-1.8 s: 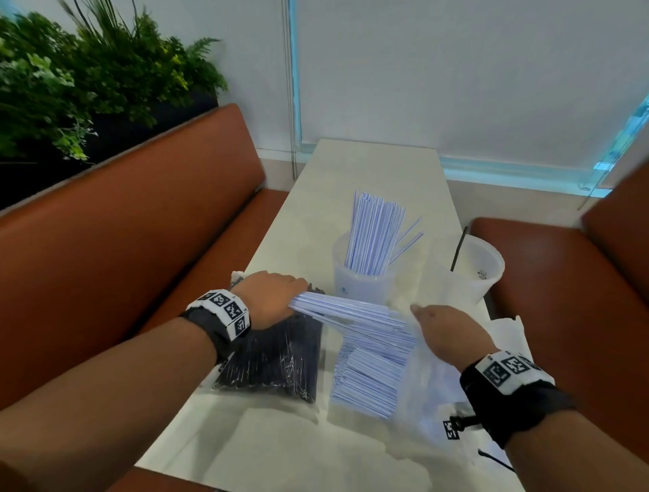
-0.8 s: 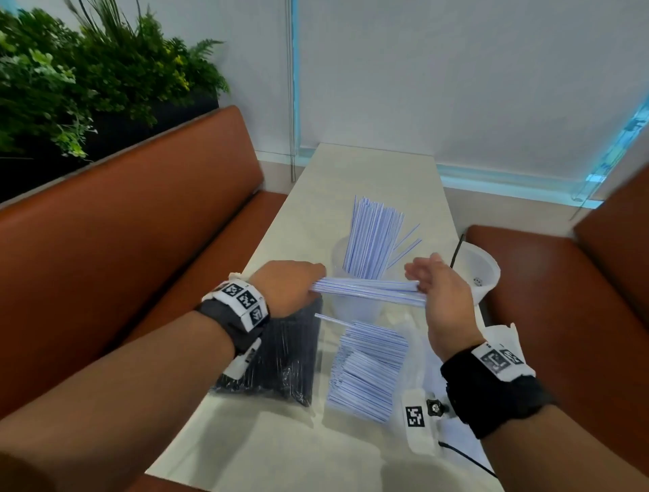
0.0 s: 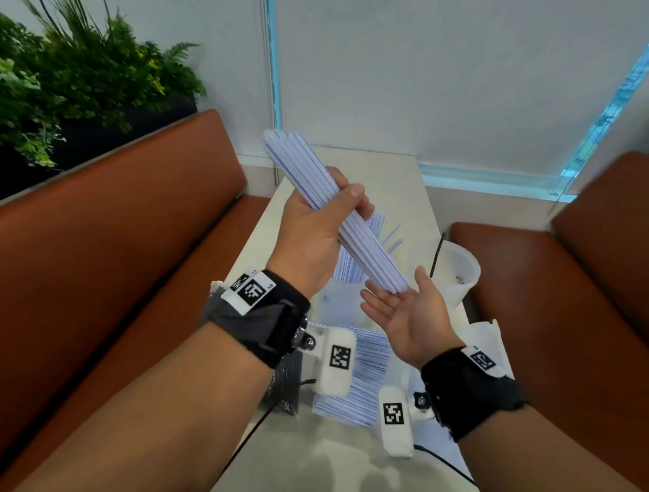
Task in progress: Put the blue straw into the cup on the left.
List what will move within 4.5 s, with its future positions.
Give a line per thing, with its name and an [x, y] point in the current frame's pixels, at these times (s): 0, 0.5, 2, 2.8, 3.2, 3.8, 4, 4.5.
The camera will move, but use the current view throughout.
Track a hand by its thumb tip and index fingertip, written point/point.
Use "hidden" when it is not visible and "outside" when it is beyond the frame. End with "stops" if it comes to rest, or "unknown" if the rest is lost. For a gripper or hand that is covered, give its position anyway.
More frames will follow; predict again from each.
bundle of blue-striped straws: hidden hidden hidden hidden [364, 337] [302, 329] [288, 311] [329, 306]
left hand: [361, 193]/[351, 192] [354, 208]/[345, 208] [329, 228]/[310, 210] [376, 359]/[372, 338] [367, 343]/[369, 326] [260, 322]/[265, 317] [254, 316]/[258, 306] [335, 314]/[335, 300]
right hand: [416, 266]/[376, 280] [384, 265]/[381, 257] [354, 284]/[353, 275] [398, 333]/[408, 339] [401, 328]/[409, 336] [392, 324]/[406, 342] [394, 279]/[385, 283] [390, 274]/[371, 291]

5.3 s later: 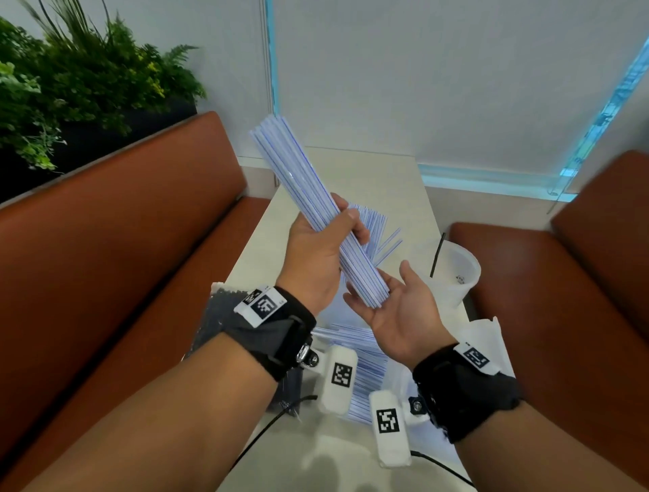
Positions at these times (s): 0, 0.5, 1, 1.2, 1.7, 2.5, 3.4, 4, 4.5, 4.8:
bundle of blue-striped straws: [320, 209] [329, 224] [313, 197] [318, 230] [339, 240] hidden hidden hidden hidden hidden
bundle of blue-striped straws: hidden hidden hidden hidden hidden [361, 345] [328, 330] [303, 312] [339, 308] [333, 307]
left hand: [357, 217]/[350, 212] [352, 222]/[340, 211] [324, 182]/[321, 182] [327, 218]/[324, 225] [357, 256]/[346, 236] [377, 366]/[373, 339] [306, 329]/[319, 318] [277, 318]/[281, 307] [328, 318]/[332, 297] [360, 315]/[364, 296]
right hand: [400, 260]/[362, 271] [347, 298]/[357, 306] [343, 288]/[350, 290] [343, 289]/[354, 296] [345, 292]/[350, 290] [388, 329]/[403, 333] [398, 322]/[401, 320] [412, 276]/[394, 279] [402, 277]/[385, 284] [394, 272]/[374, 283]

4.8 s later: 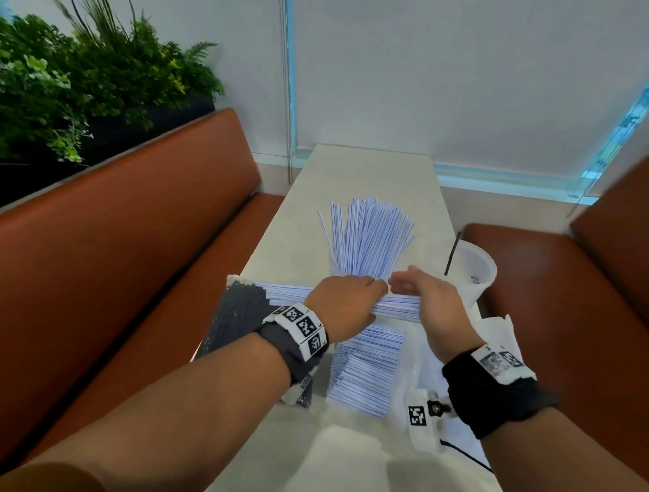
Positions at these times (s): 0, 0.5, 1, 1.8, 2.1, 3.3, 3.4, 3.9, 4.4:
bundle of blue-striped straws: [347, 301] [357, 214] [357, 201] [334, 177] [331, 211] hidden hidden hidden hidden
left hand: [373, 310]/[378, 292] [381, 201]/[376, 192] [382, 198]/[375, 184] [353, 169]/[346, 165] [345, 203]/[341, 210] [409, 225]/[403, 207] [397, 219]/[394, 206] [388, 226]/[384, 198] [374, 206]/[369, 183]
right hand: [409, 269]/[388, 278] [419, 262]/[382, 275] [415, 260]/[378, 271] [353, 283]/[372, 273] [357, 286]/[368, 291] [364, 300]/[359, 286] [361, 293]/[364, 286] [359, 285]/[367, 288] [385, 304]/[408, 307]

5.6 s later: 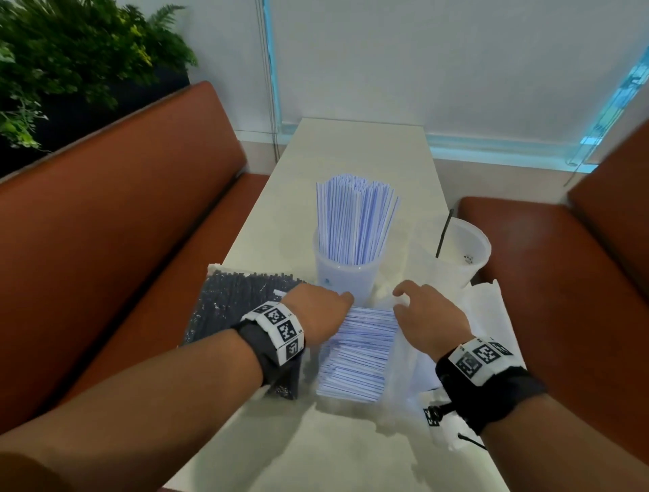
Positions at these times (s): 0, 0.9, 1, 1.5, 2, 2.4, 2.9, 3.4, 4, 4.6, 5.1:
bundle of blue-striped straws: [350, 314] [313, 293] [324, 282] [335, 215] [332, 205] [285, 144] [321, 208] hidden hidden hidden hidden
bundle of blue-striped straws: hidden hidden hidden hidden hidden hidden hidden hidden hidden [367, 321] [307, 301]
left hand: [326, 311]/[334, 304] [349, 302]/[352, 284] [353, 284]/[349, 277] [359, 196]/[348, 191] [356, 196]/[346, 193] [289, 118]/[283, 117] [330, 197]/[324, 206] [339, 228]/[303, 192] [385, 345]/[373, 310] [375, 334]/[371, 321] [277, 302]/[278, 302]
right hand: [403, 300]/[395, 291] [379, 262]/[360, 276] [407, 247]/[377, 260] [406, 248]/[359, 263] [340, 283]/[350, 290] [349, 281]/[356, 248] [344, 269]/[355, 275] [364, 265]/[365, 261] [400, 304]/[407, 313] [399, 297]/[404, 305] [396, 294]/[399, 298]

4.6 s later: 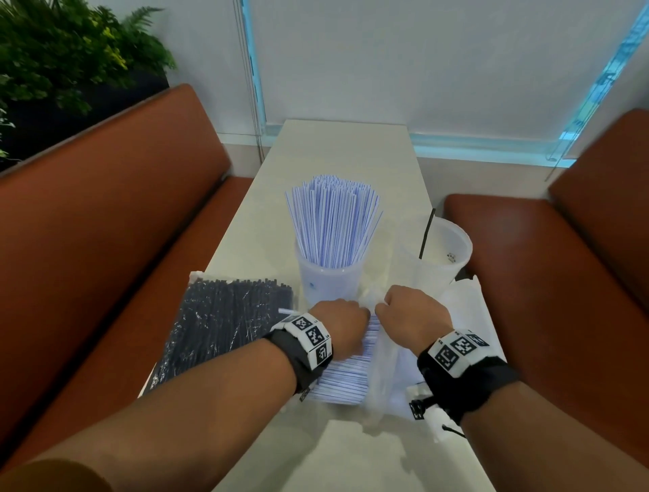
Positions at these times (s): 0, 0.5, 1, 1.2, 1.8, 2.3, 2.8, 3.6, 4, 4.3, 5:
bundle of blue-striped straws: [353, 325] [290, 307] [309, 299] [297, 300] [310, 229] [307, 219] [276, 175] [312, 218] hidden hidden hidden
left hand: [360, 338]/[357, 324] [260, 310]/[261, 309] [299, 308]/[304, 292] [319, 308]/[325, 287] [335, 209]/[323, 199] [333, 220]/[321, 209] [295, 161]/[282, 154] [340, 221]/[303, 190] [363, 213]/[343, 175] [394, 222]/[380, 174] [352, 202]/[344, 172]
right hand: [384, 300]/[389, 307] [380, 296]/[384, 300] [378, 249]/[373, 247] [361, 259]/[344, 274] [380, 256]/[337, 273] [319, 297]/[321, 281] [329, 285]/[340, 266] [328, 274]/[338, 278] [328, 276]/[337, 277] [333, 290]/[331, 281] [328, 274]/[339, 279]

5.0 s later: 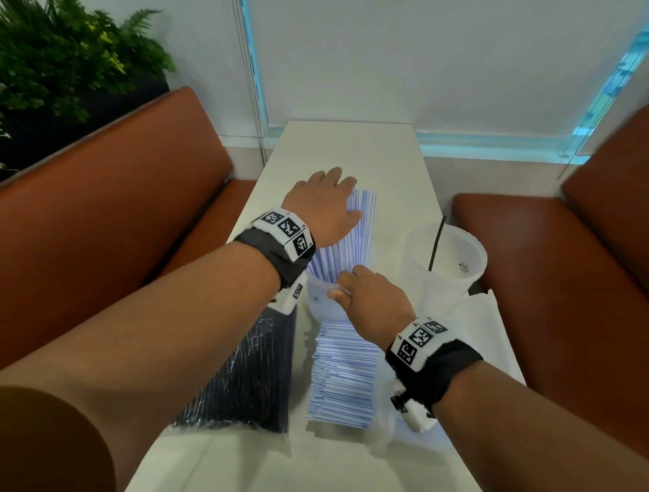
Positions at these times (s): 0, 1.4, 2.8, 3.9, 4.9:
bundle of blue-striped straws: hidden [358, 347] [303, 320] [311, 235] [313, 231]
left hand: [358, 212]/[349, 179] [372, 362]/[372, 343] [336, 323]/[338, 308] [338, 240]/[328, 231] [333, 225]/[303, 191]
right hand: [333, 289]/[345, 292] [397, 333]/[398, 339] [376, 277]/[356, 296] [324, 320]/[338, 325] [343, 285]/[355, 292]

